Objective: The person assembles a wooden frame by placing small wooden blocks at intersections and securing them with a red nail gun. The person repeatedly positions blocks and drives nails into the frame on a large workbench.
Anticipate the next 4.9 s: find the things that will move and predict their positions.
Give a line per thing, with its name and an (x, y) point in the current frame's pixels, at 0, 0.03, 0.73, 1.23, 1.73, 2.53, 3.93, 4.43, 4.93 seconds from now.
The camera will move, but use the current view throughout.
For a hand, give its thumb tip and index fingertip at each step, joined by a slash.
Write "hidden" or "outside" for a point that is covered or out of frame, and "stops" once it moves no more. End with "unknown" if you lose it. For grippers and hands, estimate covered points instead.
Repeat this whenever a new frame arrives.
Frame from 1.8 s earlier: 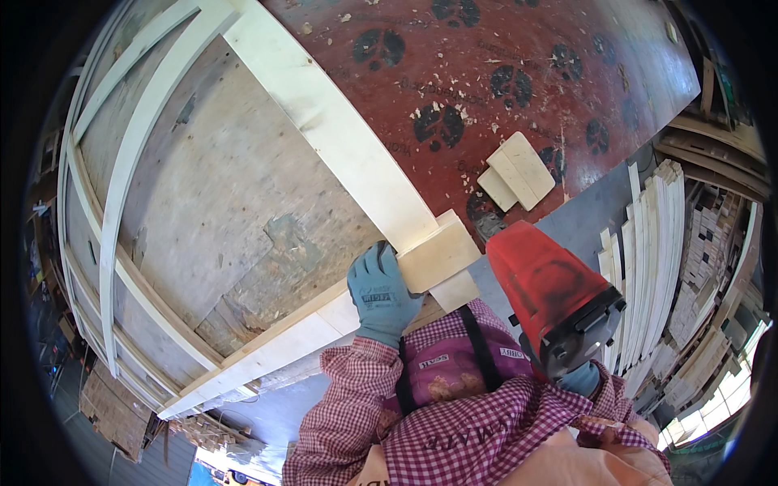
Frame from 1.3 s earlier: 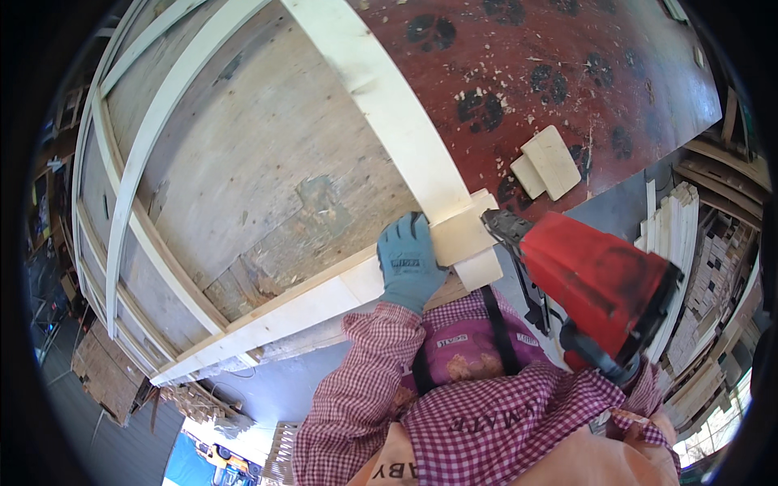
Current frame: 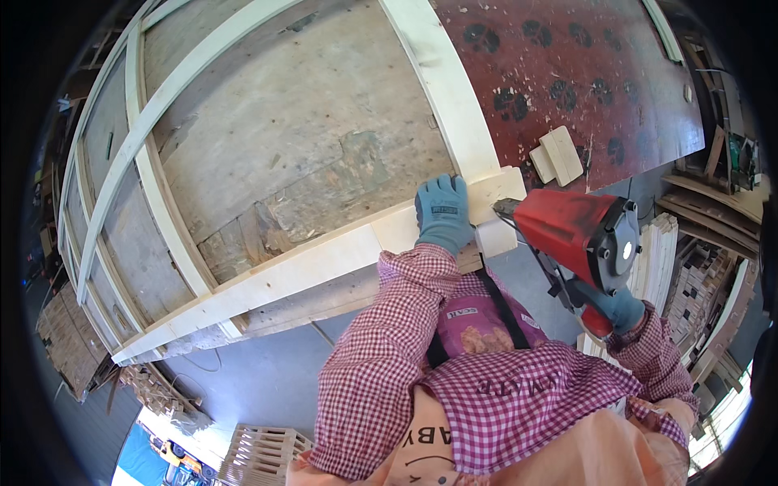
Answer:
red nail gun: (576, 237) (577, 238) (636, 88) (589, 58) stops
stepped wooden spacer block: (557, 157) (557, 157) (557, 157) (557, 157) (524, 57) outside stops
long pale wooden plank: (140, 131) (140, 131) (140, 131) (140, 131) (207, 61) (210, 49) (202, 43) (181, 56) (181, 56)
left hand: (469, 223)/(456, 187) (470, 223)/(457, 187) (472, 227)/(459, 185) (342, 49)/(321, 9) outside outside outside outside outside
right hand: (576, 288)/(571, 280) (576, 290)/(570, 283) (632, 123)/(645, 106) (561, 175)/(580, 140) (520, 75)/(547, 38) outside stops

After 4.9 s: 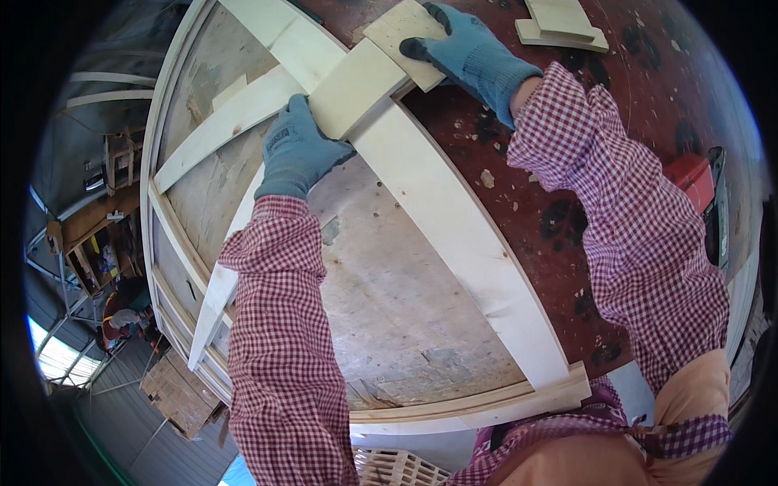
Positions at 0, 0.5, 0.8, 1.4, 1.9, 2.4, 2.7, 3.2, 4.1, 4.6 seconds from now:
red nail gun: (693, 182) (693, 182) (693, 182) (693, 182) (693, 182) (703, 232) (718, 186) outside (375, 1) (643, 194)
stepped wooden spacer block: (407, 40) (408, 43) (406, 42) (420, 38) (530, 120) stops
left hand: (351, 144)/(308, 106) (351, 147)/(306, 105) (350, 146)/(308, 107) (357, 141)/(315, 103) (354, 139)/(316, 104) (359, 133)/(321, 98) stops
right hand: (408, 43)/(422, 8) (410, 42)/(419, 7) (407, 42)/(419, 5) (417, 46)/(435, 11) (680, 287)/(710, 251) (701, 249)/(713, 221) (738, 255)/(728, 257) (440, 61)/(488, 81) (448, 90)/(476, 95) (659, 271)/(648, 244)

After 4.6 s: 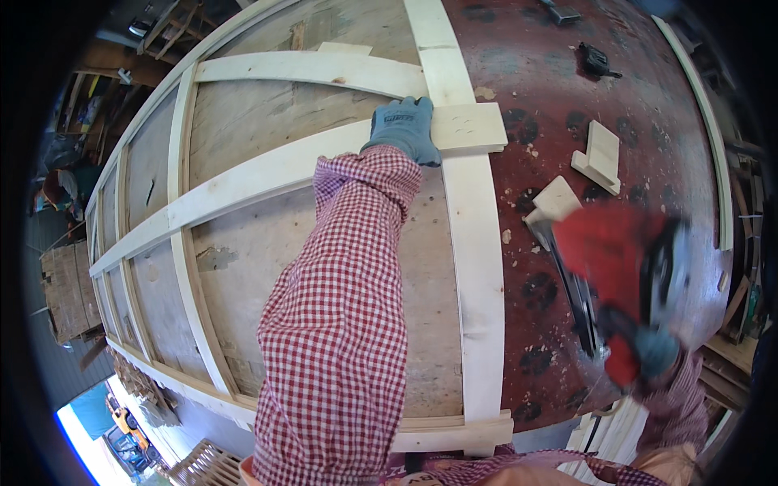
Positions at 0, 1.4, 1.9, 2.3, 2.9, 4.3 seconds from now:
red nail gun: (614, 267) (610, 395) (379, 419) (281, 400) (221, 379) (114, 374)
stepped wooden spacer block: (554, 202) outside outside outside outside (128, 404)
left hand: (432, 157)/(419, 113) outside/(306, 476) outside outside outside (130, 405)/(130, 400)
right hand: (608, 323)/(603, 307) (565, 382)/(583, 360) (322, 453)/(319, 439) (295, 429)/(295, 416) (234, 396)/(237, 387) (115, 381)/(116, 376)

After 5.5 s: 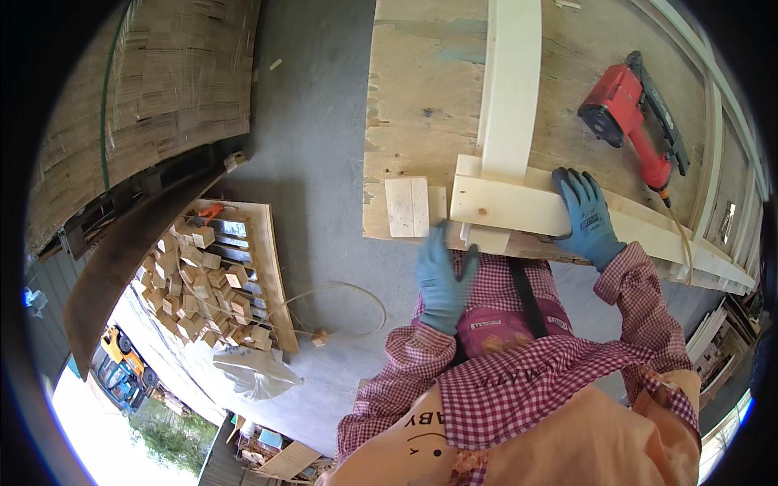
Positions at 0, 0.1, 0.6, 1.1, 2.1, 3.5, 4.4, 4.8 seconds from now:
long pale wooden plank: (632, 225) (628, 228) (637, 219) (642, 223) (616, 215) (596, 211) (620, 218) (625, 221)
left hand: (472, 247)/(429, 222) (486, 251)/(450, 224) (485, 247)/(463, 217) (477, 211)/(450, 189) (461, 198)/(446, 181) (464, 200)/(453, 189) (454, 199)/(419, 168) (435, 210)/(373, 187)
right hand: (556, 234)/(561, 175) (557, 228)/(559, 173) (564, 216)/(562, 169) (569, 213)/(564, 169) (484, 238)/(502, 225) (453, 235)/(501, 222) (555, 209)/(557, 168) (558, 214)/(559, 173)

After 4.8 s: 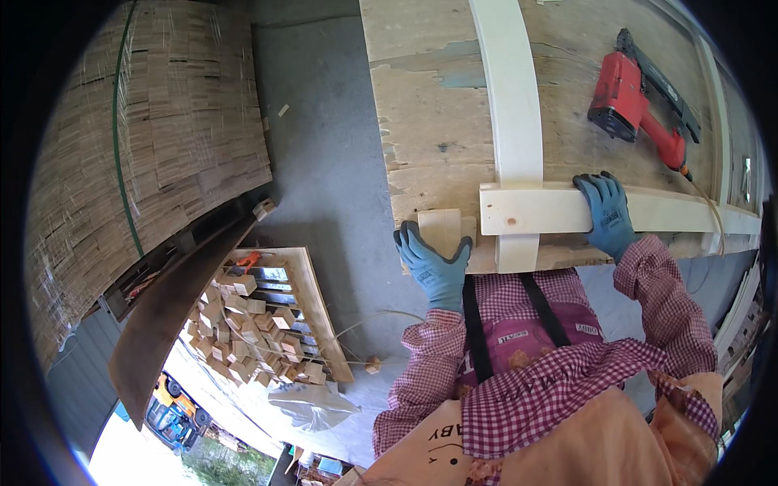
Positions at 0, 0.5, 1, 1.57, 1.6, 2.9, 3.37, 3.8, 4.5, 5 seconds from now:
red nail gun: (632, 101) (632, 101) (632, 101) (632, 101) (632, 101) (632, 101) (632, 101) (626, 100) (678, 91) (623, 234)
stepped wooden spacer block: (444, 232) (452, 193) (454, 188) (455, 187) (455, 188) (453, 186) stops
long pale wooden plank: (650, 211) (652, 212) (647, 214) (648, 212) (648, 212) (649, 210) (649, 213) (694, 217) stops
left hand: (467, 237)/(404, 224) (465, 198)/(425, 181) (490, 215)/(429, 182) (489, 216)/(433, 183) (489, 216)/(433, 183) (489, 209)/(432, 177) (490, 209)/(435, 177) (489, 211)/(433, 179) (486, 209)/(427, 178) (488, 206)/(431, 173)
right hand: (585, 220)/(580, 179) (583, 221)/(577, 180) (578, 232)/(577, 182) (528, 221)/(540, 179) (528, 221)/(540, 180) (525, 219)/(543, 172) (530, 210)/(541, 165) (640, 134)/(644, 92) (691, 126)/(687, 108) (629, 282)/(618, 263)

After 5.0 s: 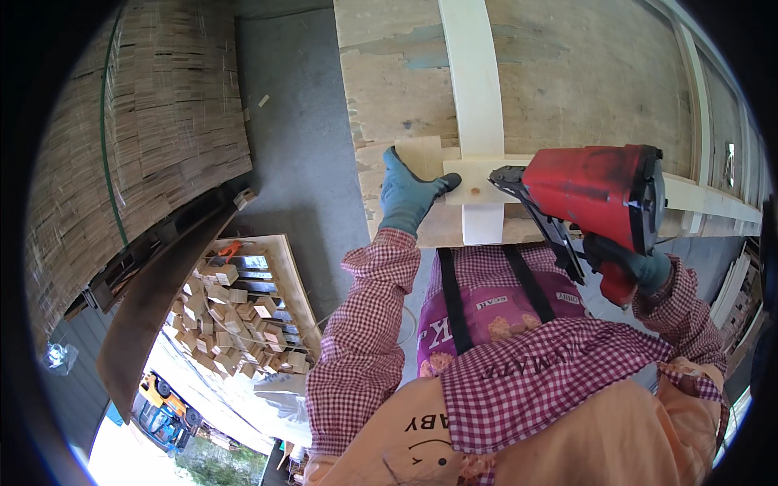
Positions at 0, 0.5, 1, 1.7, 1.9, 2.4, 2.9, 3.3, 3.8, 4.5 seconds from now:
red nail gun: (590, 200) (581, 223) (573, 213) (593, 280) (610, 304) (645, 320) (638, 95) (620, 83) (618, 75) (618, 75)
stepped wooden spacer block: (419, 158) (422, 156) (422, 154) (417, 156) (419, 156) (390, 135) (384, 67) (381, 9) (401, 5) (401, 5)
left hand: (454, 181)/(399, 151) (456, 180)/(403, 152) (457, 178)/(402, 151) (450, 180)/(397, 152) (448, 176)/(402, 153) (395, 135)/(363, 127) (389, 75)/(354, 66) (369, 13)/(340, 2) outside outside
right hand: (599, 249)/(587, 231) (585, 254)/(577, 221) (574, 251)/(568, 219) (584, 315)/(592, 281) (594, 331)/(612, 307) (628, 333)/(638, 323) (636, 131)/(647, 96) (632, 131)/(632, 93) outside outside

